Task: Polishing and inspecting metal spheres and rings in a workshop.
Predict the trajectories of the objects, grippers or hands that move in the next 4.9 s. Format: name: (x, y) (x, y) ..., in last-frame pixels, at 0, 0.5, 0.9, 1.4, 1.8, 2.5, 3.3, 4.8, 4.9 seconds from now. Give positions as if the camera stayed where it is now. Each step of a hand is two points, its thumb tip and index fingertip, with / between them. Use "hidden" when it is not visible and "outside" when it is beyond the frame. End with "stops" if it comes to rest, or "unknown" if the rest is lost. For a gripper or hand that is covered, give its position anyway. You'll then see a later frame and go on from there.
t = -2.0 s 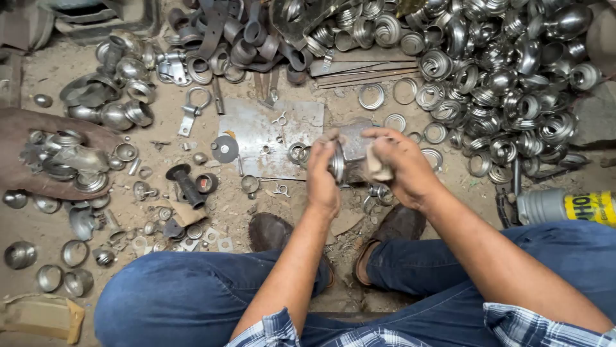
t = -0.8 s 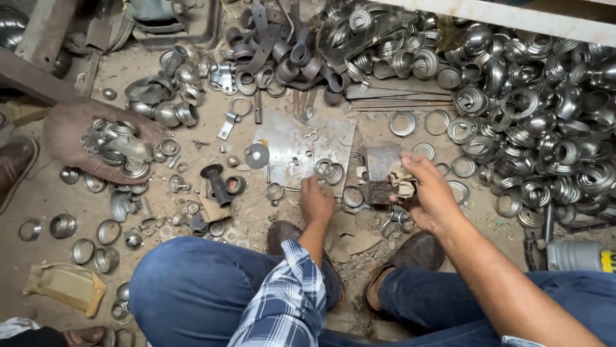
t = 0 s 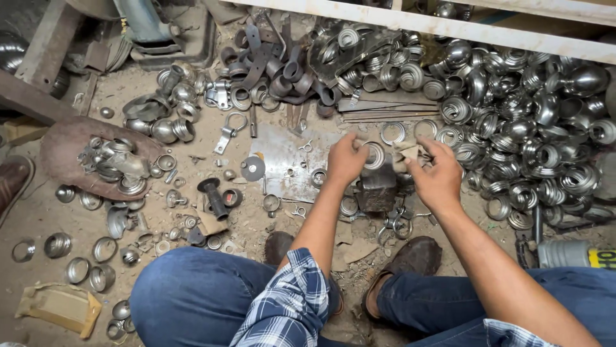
beige polishing cloth: (407, 154) hidden hidden hidden hidden (379, 146) (386, 143) (380, 179) (380, 196)
ridged steel ring: (372, 155) (354, 144) (351, 133) (321, 150) (349, 155) (368, 161) (364, 163) (364, 167) (365, 168)
left hand: (362, 147)/(361, 139) (357, 136)/(354, 128) (362, 143)/(356, 120) (339, 162)/(322, 137) (346, 159)/(344, 139) (374, 169)/(371, 145) (350, 153)/(370, 160) (369, 181)/(367, 150) (372, 185)/(369, 151)
right hand: (410, 158)/(418, 138) (421, 170)/(429, 166) (382, 201)/(382, 176) (359, 185)/(368, 161) (383, 171)/(380, 162) (378, 158)/(386, 139) (398, 145)/(397, 141) (368, 181)/(372, 174) (370, 185)/(371, 189)

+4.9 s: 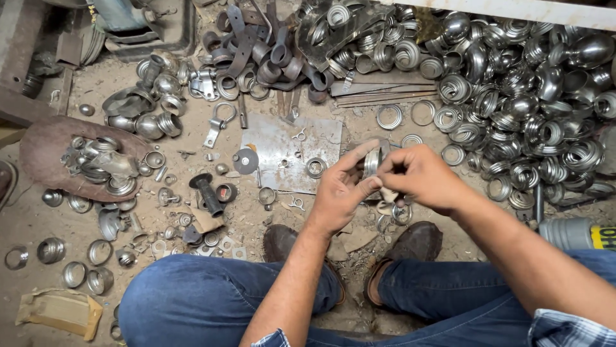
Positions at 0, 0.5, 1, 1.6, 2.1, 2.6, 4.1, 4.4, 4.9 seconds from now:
beige polishing cloth: (388, 191) (391, 195) (394, 199) (387, 188) (391, 169) (397, 147) hidden (387, 197) (391, 161)
left hand: (380, 182)/(375, 144) (380, 166)/(383, 136) (378, 179)/(374, 133) (379, 184)/(374, 136) (392, 185)/(384, 149) (390, 175)/(387, 133) (380, 176)/(376, 136) (382, 183)/(375, 141) (382, 174)/(375, 134)
right hand: (378, 180)/(378, 184) (386, 163)/(387, 150) (385, 179)/(370, 178) (392, 177)/(377, 163) (393, 171)/(390, 161) (397, 161)/(398, 146) (384, 165)/(379, 153) (380, 176)/(376, 183) (387, 165)/(391, 145)

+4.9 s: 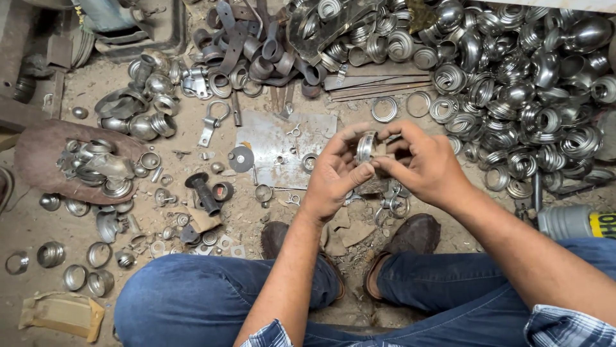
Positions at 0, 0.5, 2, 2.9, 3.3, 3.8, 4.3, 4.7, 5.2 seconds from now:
beige polishing cloth: (382, 154) hidden hidden hidden (380, 183) (383, 189) (385, 195) (384, 165) (383, 182)
ridged steel ring: (366, 148) (368, 157) (364, 156) (361, 159) (365, 161) (376, 164) (369, 166) (359, 162) (364, 156)
left hand: (373, 168)/(364, 127) (376, 179)/(371, 141) (364, 162)/(368, 138) (368, 186)/(363, 136) (373, 184)/(365, 137) (384, 187)/(382, 141) (378, 194)/(368, 144) (374, 189)/(369, 133) (375, 176)/(370, 135)
right hand: (377, 159)/(381, 138) (373, 165)/(375, 162) (379, 164)/(370, 151) (373, 164)/(372, 155) (377, 165)/(375, 166) (381, 158)/(389, 156) (373, 171)/(378, 182) (376, 171)/(374, 162) (378, 159)/(376, 146)

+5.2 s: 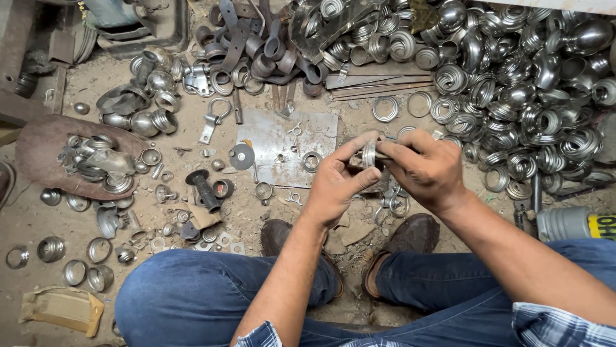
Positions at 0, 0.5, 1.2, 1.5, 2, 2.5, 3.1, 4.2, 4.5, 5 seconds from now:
beige polishing cloth: (387, 181) (385, 197) (381, 168) (390, 170) (402, 146) (415, 122) (370, 129) (387, 146) (389, 147) (376, 144)
ridged steel ring: (370, 154) (368, 164) (366, 162) (370, 162) (372, 163) (366, 144) (356, 144) (383, 164) (376, 156) (382, 172)
left hand: (380, 175)/(376, 134) (377, 192)/(371, 139) (380, 186)/(374, 138) (384, 189)/(376, 141) (380, 190)/(375, 139) (369, 170)/(363, 116) (352, 145)/(353, 126) (379, 155)/(390, 155) (379, 162)/(371, 139) (377, 164)/(379, 162)
right hand: (383, 158)/(382, 145) (375, 178)/(374, 189) (378, 171)/(375, 163) (380, 172)/(378, 175) (380, 175)/(377, 186) (430, 113)/(419, 117) (385, 143)/(380, 138) (385, 145)/(388, 136) (385, 144)/(386, 132) (380, 153)/(386, 150)

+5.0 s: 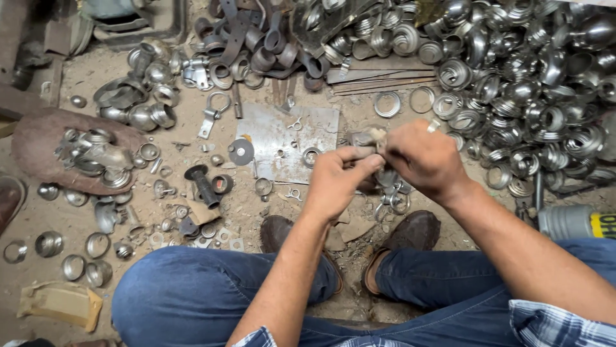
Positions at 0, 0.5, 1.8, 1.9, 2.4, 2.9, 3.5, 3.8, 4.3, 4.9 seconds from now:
beige polishing cloth: (378, 140) (390, 155) (400, 119) (393, 121) (402, 134) hidden hidden hidden hidden hidden
ridged steel ring: (384, 169) (379, 143) (388, 148) (382, 150) (380, 140) (372, 167) (368, 187) (453, 103) hidden hidden
left hand: (380, 161)/(381, 158) (372, 155)/(366, 136) (386, 163)/(372, 129) (370, 154)/(367, 129) (379, 164)/(379, 153) (366, 162)/(368, 162) (358, 172)/(367, 179) (352, 168)/(357, 167) (336, 143)/(342, 145) (80, 238)/(76, 226)
right hand: (383, 150)/(389, 146) (385, 151)/(395, 151) (409, 130)/(408, 116) (404, 135)/(401, 122) (395, 140)/(386, 139) (378, 166)/(381, 154) (377, 189)/(375, 184) (461, 115)/(461, 109) (415, 148)/(418, 130) (431, 152)/(425, 135)

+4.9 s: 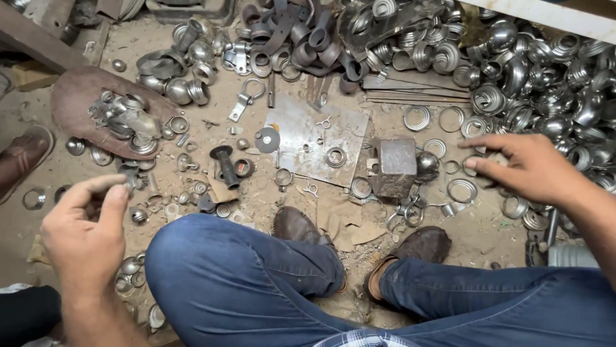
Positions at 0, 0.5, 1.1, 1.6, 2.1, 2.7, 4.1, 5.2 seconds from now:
beige polishing cloth: hidden hidden hidden hidden (433, 114) (407, 127) (393, 147) (404, 150)
ridged steel ring: (335, 156) (335, 156) (337, 155) (373, 141) (395, 124) (406, 149) (383, 158) (394, 151)
left hand: (125, 187)/(123, 175) (326, 150)/(333, 137) (348, 166)/(333, 148) (385, 153)/(369, 139) (390, 133)/(393, 135) (403, 165)/(404, 162) (391, 170)/(388, 171) (392, 167)/(389, 162)
right hand: (466, 164)/(461, 147) (450, 199)/(435, 173) (449, 190)/(438, 159) (419, 157)/(424, 130) (442, 96)/(430, 95) (416, 130)/(405, 133) (389, 148)/(390, 149) (411, 140)/(401, 139)

